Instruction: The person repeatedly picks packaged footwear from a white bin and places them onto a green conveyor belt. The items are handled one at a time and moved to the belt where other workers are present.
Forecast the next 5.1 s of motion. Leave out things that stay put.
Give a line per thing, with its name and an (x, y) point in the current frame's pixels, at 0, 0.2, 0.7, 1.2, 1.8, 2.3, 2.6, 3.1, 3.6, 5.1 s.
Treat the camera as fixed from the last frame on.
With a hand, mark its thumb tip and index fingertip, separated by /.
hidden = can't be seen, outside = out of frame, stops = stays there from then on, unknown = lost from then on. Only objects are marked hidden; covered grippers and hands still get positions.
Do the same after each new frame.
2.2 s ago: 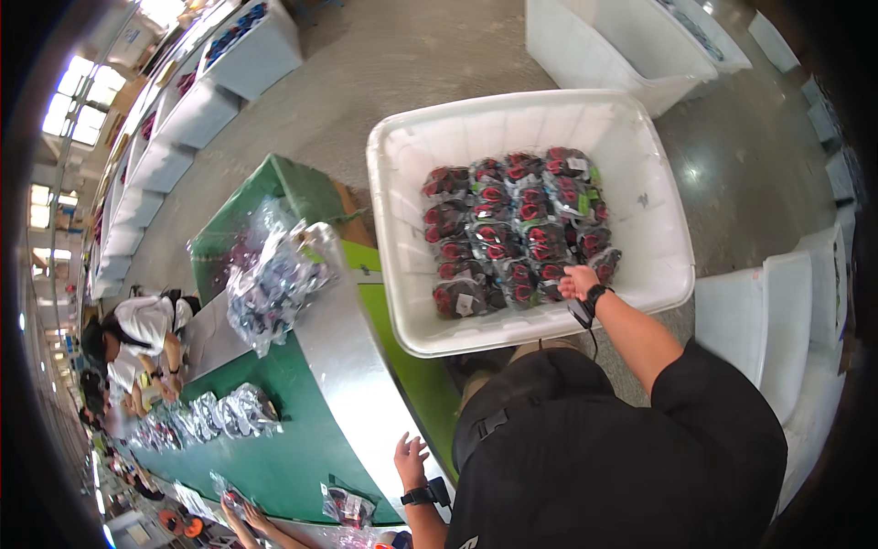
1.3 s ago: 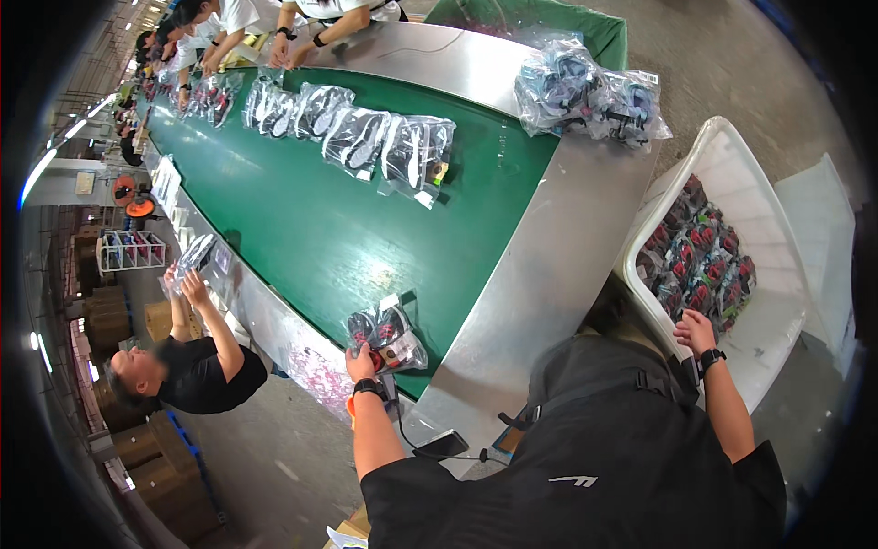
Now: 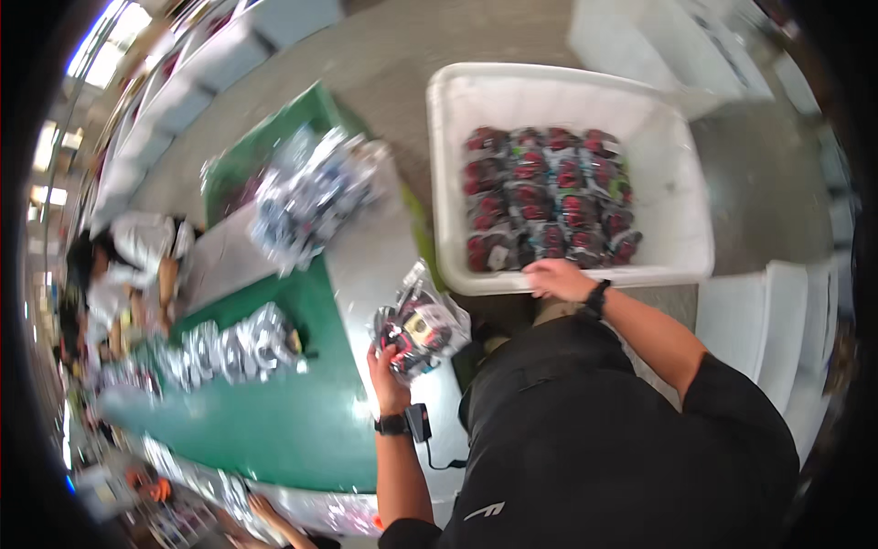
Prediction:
bagged black and red shoes: (421, 327) (509, 295) (570, 269) (619, 217) (612, 214) stops
bagged black and red shoes: (272, 338) (272, 338) (272, 338) (272, 338) (272, 338) (272, 338) (312, 323) (377, 342) (385, 337) (616, 242)
left hand: (383, 355)/(376, 342) (485, 296)/(466, 285) (556, 268)/(543, 260) (467, 338)/(460, 335) (415, 368)/(409, 365) (315, 357)/(301, 359) (303, 337)/(299, 343) (367, 377)/(353, 372) (385, 363)/(353, 352) (440, 331)/(433, 324)
right hand: (536, 280)/(530, 276) (537, 277)/(529, 266) (602, 254)/(591, 255) (635, 228)/(643, 238) (602, 271)/(604, 266) (599, 281)/(600, 278) (596, 295)/(598, 291) (595, 294)/(596, 291) (574, 279)/(574, 274) (624, 266)/(627, 268)

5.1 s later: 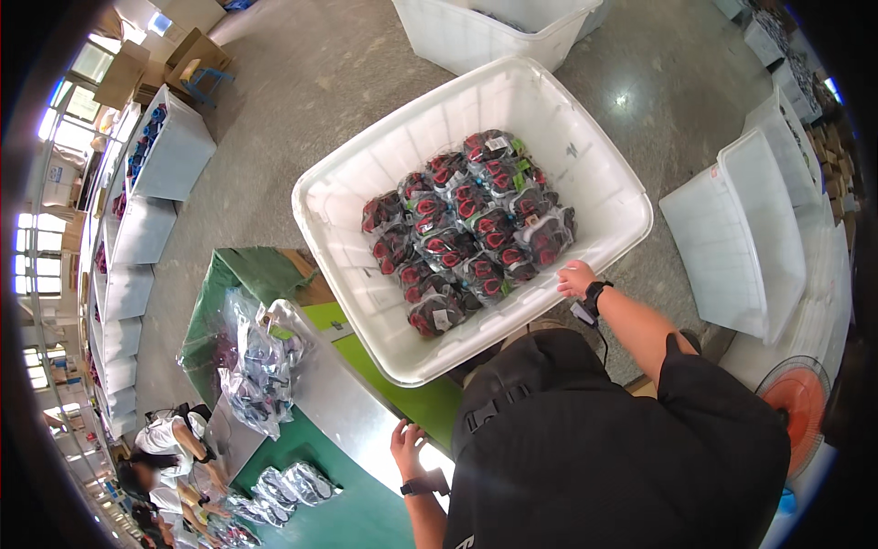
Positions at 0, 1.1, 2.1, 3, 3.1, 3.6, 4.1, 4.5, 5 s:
bagged black and red shoes: (310, 483) (311, 470) (374, 443) (377, 397) (386, 389) (476, 281) (588, 196) (596, 210) (574, 214)
left hand: (411, 427)/(406, 421) (327, 473)/(316, 481) (386, 463)/(375, 463) (359, 417)/(358, 408) (362, 411)/(360, 400) (484, 346)/(446, 333) (485, 430)/(473, 430) (491, 445)/(480, 443) (486, 442)/(475, 439)
right hand: (558, 272)/(565, 265) (536, 285)/(534, 276) (523, 304)/(522, 296) (423, 368)/(418, 350) (414, 371)/(413, 344) (494, 259)/(503, 237) (591, 193)/(603, 172) (598, 207)/(608, 185) (572, 227)/(577, 208)

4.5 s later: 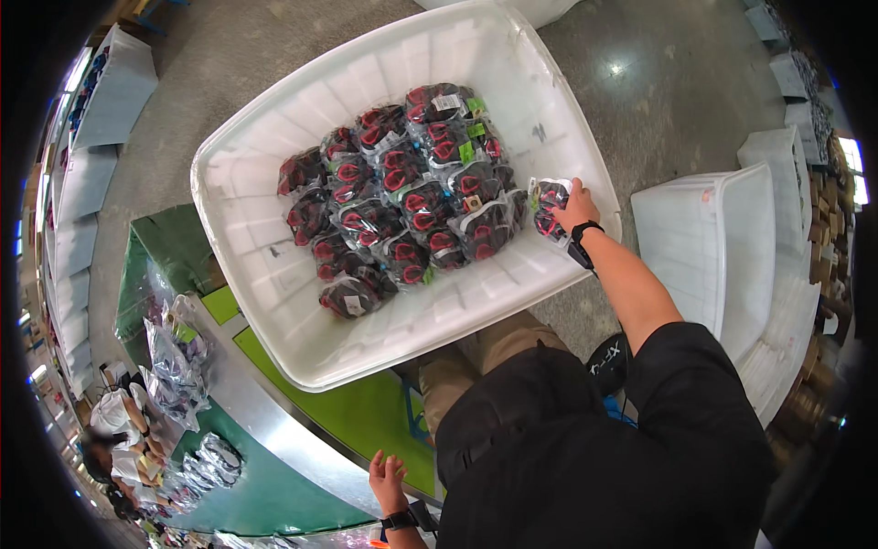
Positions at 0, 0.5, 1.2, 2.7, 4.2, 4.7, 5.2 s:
bagged black and red shoes: (553, 209) (523, 209) stops
bagged black and red shoes: (219, 458) (219, 458) (219, 458) (259, 448) (321, 346) (526, 172) (528, 146)
left hand: (389, 460)/(381, 452) (384, 458)/(376, 450) (327, 444)/(323, 438) (283, 448)/(270, 451) (338, 393)/(332, 373) (370, 429)/(362, 422) (396, 476)/(393, 472)
right hand: (556, 209)/(576, 185) (517, 230)/(529, 206) (489, 265)/(491, 255) (448, 301)/(446, 288) (338, 341)/(352, 297) (527, 172)/(557, 146) (533, 143)/(537, 108)

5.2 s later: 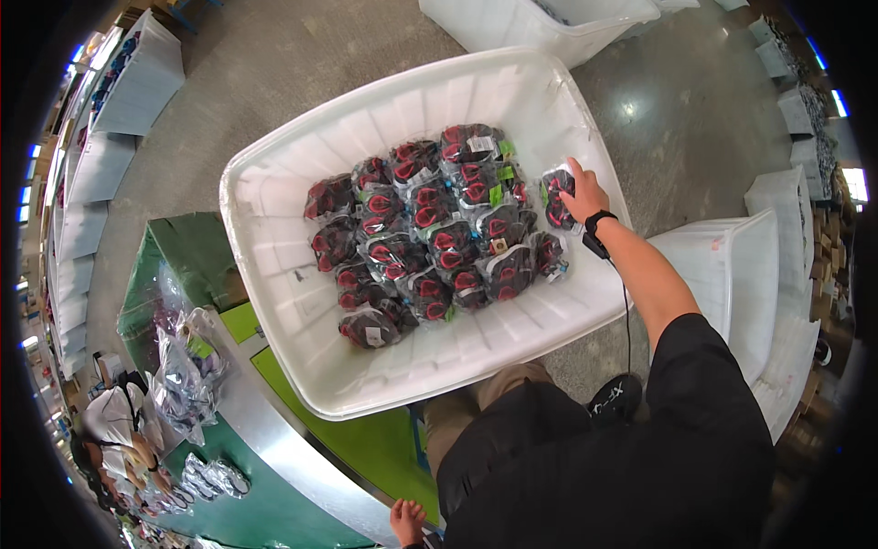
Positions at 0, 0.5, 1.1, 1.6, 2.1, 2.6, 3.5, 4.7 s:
bagged black and red shoes: (561, 198) (538, 215) stops
bagged black and red shoes: (225, 478) (225, 478) (225, 478) (225, 478) (236, 462) (251, 462) (267, 460) (316, 514)
left hand: (405, 504)/(401, 499) (403, 516)/(401, 513) (371, 485)/(369, 479) (313, 459)/(310, 456) (241, 464)/(234, 471) (268, 462)/(263, 471) (277, 465)/(274, 453) (341, 516)/(272, 470)
right hand: (565, 194)/(572, 160) (551, 213)/(553, 192) (543, 247)/(552, 230) (521, 320)/(521, 322) (496, 338)/(498, 326) (481, 362)/(483, 355) (434, 385)/(435, 371) (355, 461)/(337, 409)

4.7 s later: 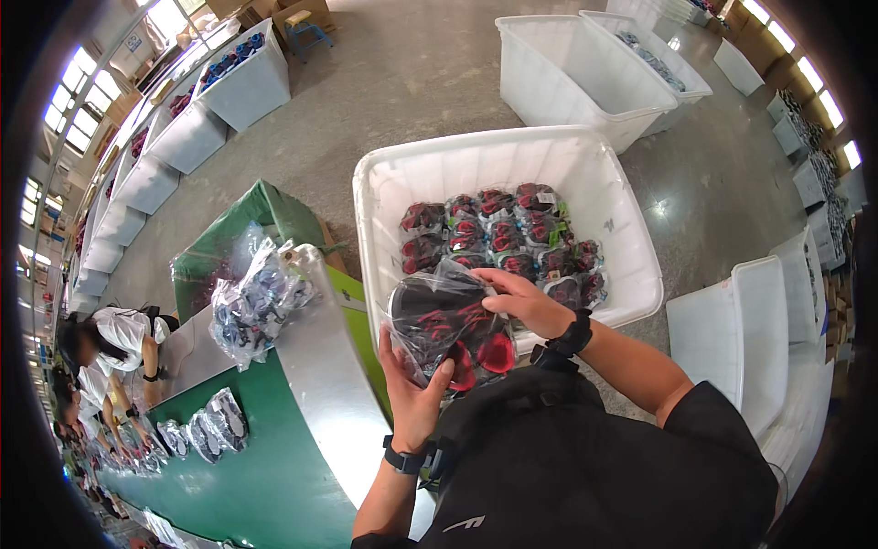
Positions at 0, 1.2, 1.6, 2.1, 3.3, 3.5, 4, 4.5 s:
bagged black and red shoes: (450, 327) (543, 293) (490, 315) (467, 316) (431, 324) (451, 311) (557, 243) (580, 210)
left hand: (453, 365)/(388, 324) (551, 349)/(464, 283) (498, 366)/(414, 309) (475, 366)/(397, 309) (410, 341)/(375, 322) (452, 332)/(403, 315) (498, 368)/(478, 358) (487, 461)/(475, 463)
right hand: (486, 303)/(471, 277) (598, 257)/(569, 218) (548, 296)/(527, 237) (537, 295)/(517, 239) (487, 303)/(485, 307) (493, 288)/(478, 295) (564, 237)/(573, 227) (582, 207)/(587, 187)

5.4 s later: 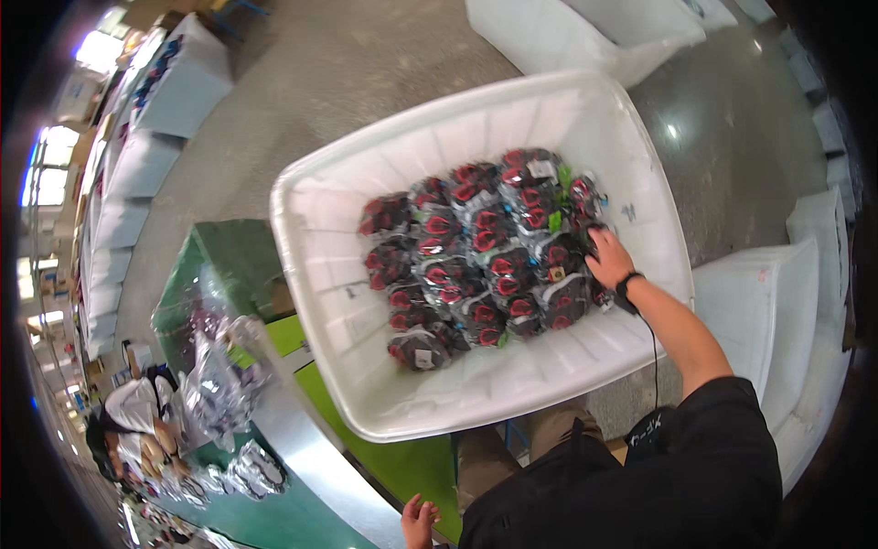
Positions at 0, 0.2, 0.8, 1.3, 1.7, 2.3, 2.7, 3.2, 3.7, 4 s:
bagged black and red shoes: (261, 468) (261, 468) (273, 455) (305, 482) (313, 478) (327, 499) (353, 493) (397, 436) (562, 226) (590, 136)
left hand: (427, 504)/(419, 497) (392, 492)/(387, 484) (281, 464)/(276, 469) (321, 486)/(305, 489) (326, 483)/(312, 478) (329, 492)/(322, 463) (347, 484)/(349, 450) (400, 450)/(383, 426) (482, 421)/(468, 406) (454, 461)/(446, 454)
right hand: (591, 258)/(594, 231) (606, 308)/(609, 293) (580, 390)/(583, 376) (560, 409)/(563, 395) (500, 421)/(503, 401) (360, 494)/(357, 469) (396, 483)/(387, 464) (437, 421)/(465, 376) (576, 221)/(595, 189) (594, 134)/(609, 102)

